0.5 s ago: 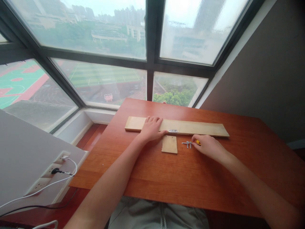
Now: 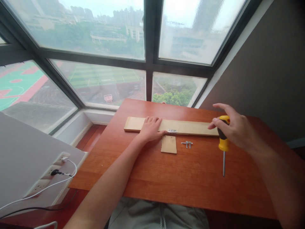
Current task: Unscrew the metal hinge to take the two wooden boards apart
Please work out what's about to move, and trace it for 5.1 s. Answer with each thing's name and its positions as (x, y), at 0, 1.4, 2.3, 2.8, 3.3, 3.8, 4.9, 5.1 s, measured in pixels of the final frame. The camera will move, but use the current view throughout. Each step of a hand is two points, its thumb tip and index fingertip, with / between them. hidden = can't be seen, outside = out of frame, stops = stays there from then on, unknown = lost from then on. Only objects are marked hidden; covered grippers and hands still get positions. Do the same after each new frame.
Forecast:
yellow and black screwdriver: (224, 141) (202, 128) stops
small wooden board: (169, 144) (169, 144) (169, 144) (169, 144) hidden hidden (139, 139) (138, 139)
metal hinge: (172, 131) (173, 131) (176, 131) (182, 136) (181, 137) stops
left hand: (167, 131)/(163, 122) (172, 133)/(172, 130) (172, 132)/(172, 134) (177, 136)/(178, 137) (181, 137)/(181, 138) (175, 142)/(175, 143) (141, 149)/(144, 140) (151, 144)/(153, 136)
right hand: (213, 120)/(212, 107) (199, 128)/(198, 129) (198, 129)/(197, 129) stops

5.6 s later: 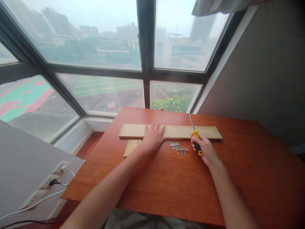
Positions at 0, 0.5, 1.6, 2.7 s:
long wooden board: (170, 132) (152, 125) (141, 123) (141, 123)
left hand: (166, 137)/(164, 128) (148, 130)/(147, 122) (140, 149)/(141, 142) (188, 162)/(190, 149)

